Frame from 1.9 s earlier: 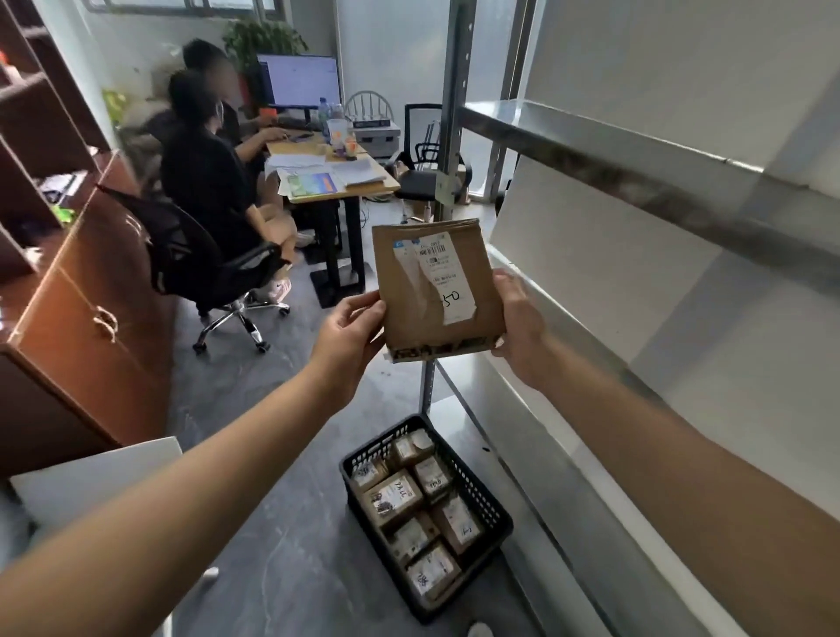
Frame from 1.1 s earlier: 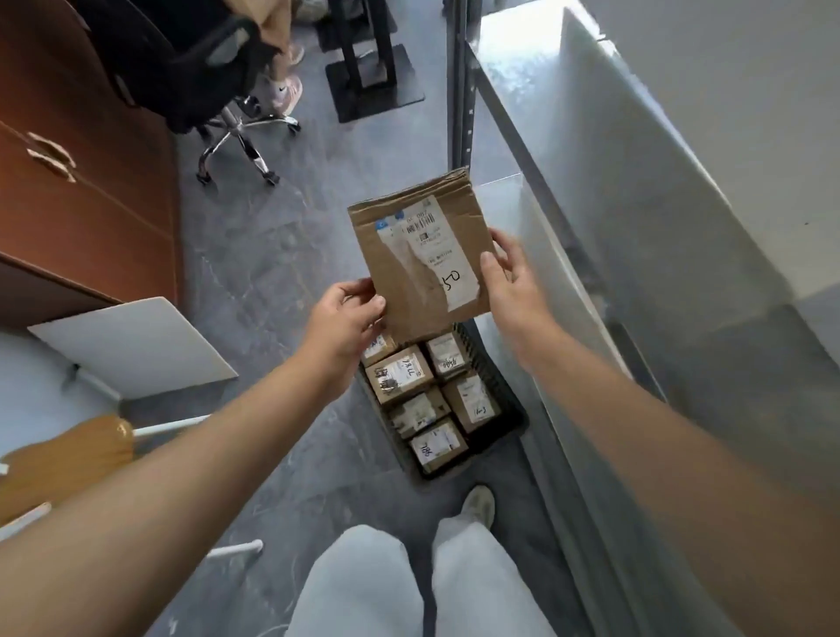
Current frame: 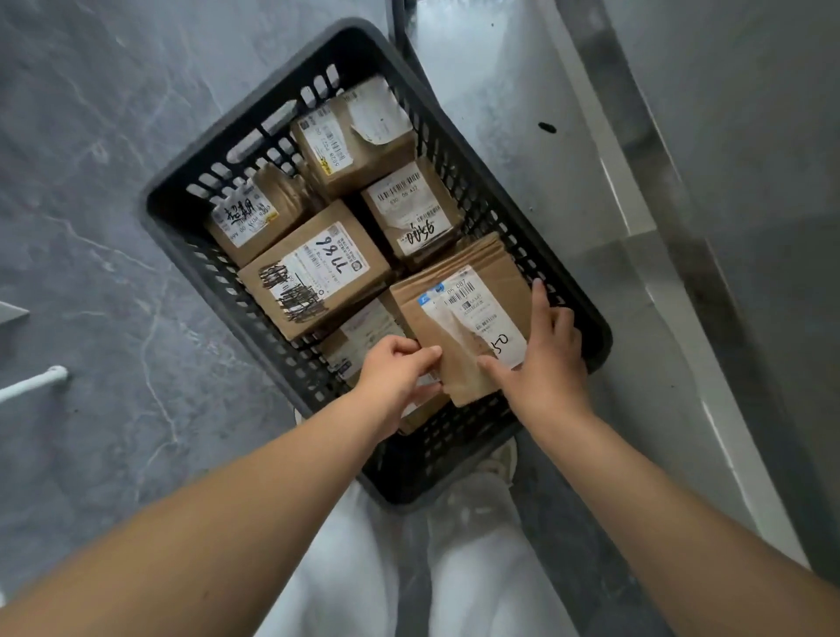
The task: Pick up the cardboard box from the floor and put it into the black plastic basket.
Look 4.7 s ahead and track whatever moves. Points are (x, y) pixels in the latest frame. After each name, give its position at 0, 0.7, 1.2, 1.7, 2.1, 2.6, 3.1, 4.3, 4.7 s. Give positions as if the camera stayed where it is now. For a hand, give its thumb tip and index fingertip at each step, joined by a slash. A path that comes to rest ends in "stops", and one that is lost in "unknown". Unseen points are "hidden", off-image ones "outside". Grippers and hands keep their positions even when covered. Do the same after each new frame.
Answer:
square cardboard box with torn label and blue mark: (469, 317) (472, 297) (455, 283) hidden hidden hidden hidden hidden hidden
left hand: (438, 348)/(424, 352) (439, 343)/(439, 332) (420, 269)/(410, 229) unknown
right hand: (479, 355)/(544, 275) (502, 329)/(500, 298) (468, 286)/(466, 209) unknown

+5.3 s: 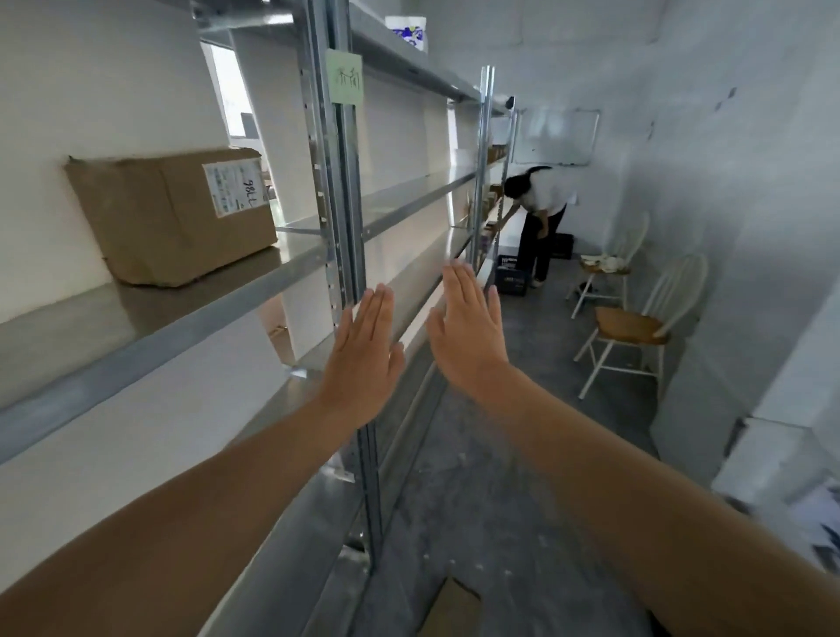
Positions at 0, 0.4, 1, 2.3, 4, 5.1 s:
flat cardboard box labeled 7786: (451, 612) (451, 612) (451, 612) (451, 612) (446, 558) (391, 389)
left hand: (396, 340)/(385, 290) (460, 362)/(454, 318) (484, 360)/(478, 329) (461, 367)/(454, 345) (430, 577)/(427, 585) (357, 416)/(354, 398)
right hand: (438, 306)/(452, 258) (508, 349)/(527, 314) (519, 363)/(528, 340) (477, 366)/(487, 349) (465, 544)/(469, 545) (414, 367)/(418, 380)

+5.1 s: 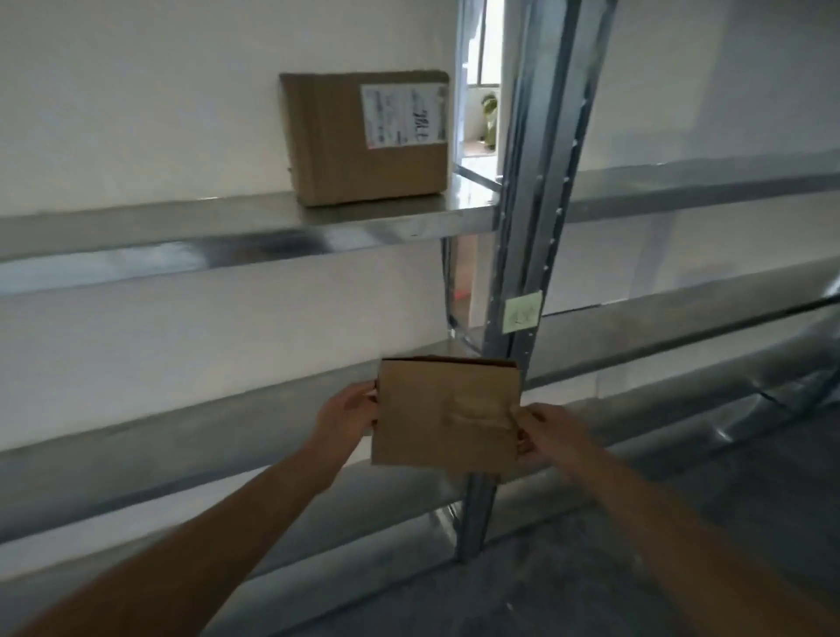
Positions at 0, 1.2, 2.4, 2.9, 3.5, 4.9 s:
flat cardboard box labeled 7786: (446, 414) outside outside hidden hidden hidden
left hand: (381, 413)/(394, 393) outside outside unknown
right hand: (513, 411)/(510, 429) (23, 300)/outside outside unknown

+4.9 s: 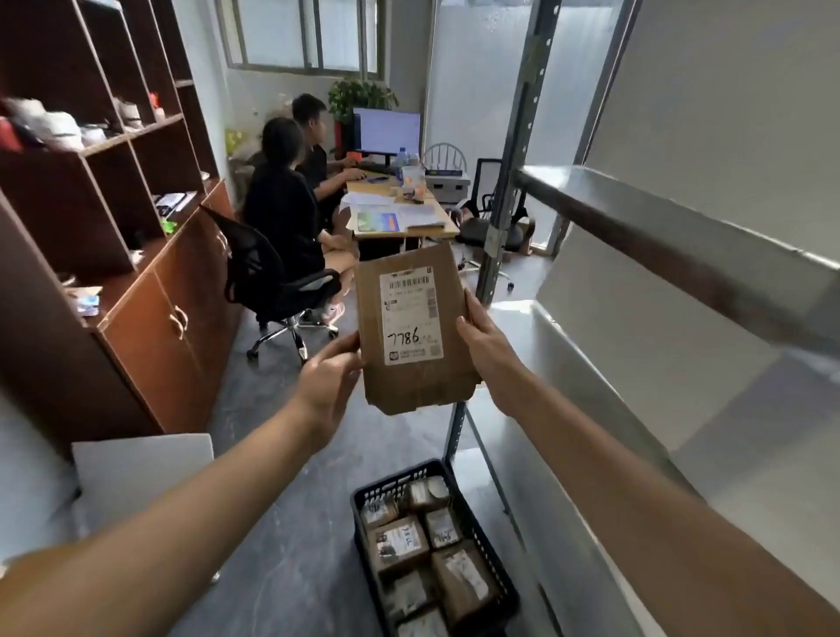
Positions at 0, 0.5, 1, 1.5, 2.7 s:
flat cardboard box labeled 7786: (415, 328) (398, 404) (430, 463) (427, 583) (412, 600)
left hand: (362, 365)/(372, 334) (348, 420)/(354, 403) (397, 457)/(400, 461) (400, 578)/(401, 569) (415, 636)/(404, 618)
right hand: (461, 316)/(460, 285) (434, 405)/(433, 383) (460, 458)/(455, 439) (454, 588)/(450, 562) (443, 628)/(428, 607)

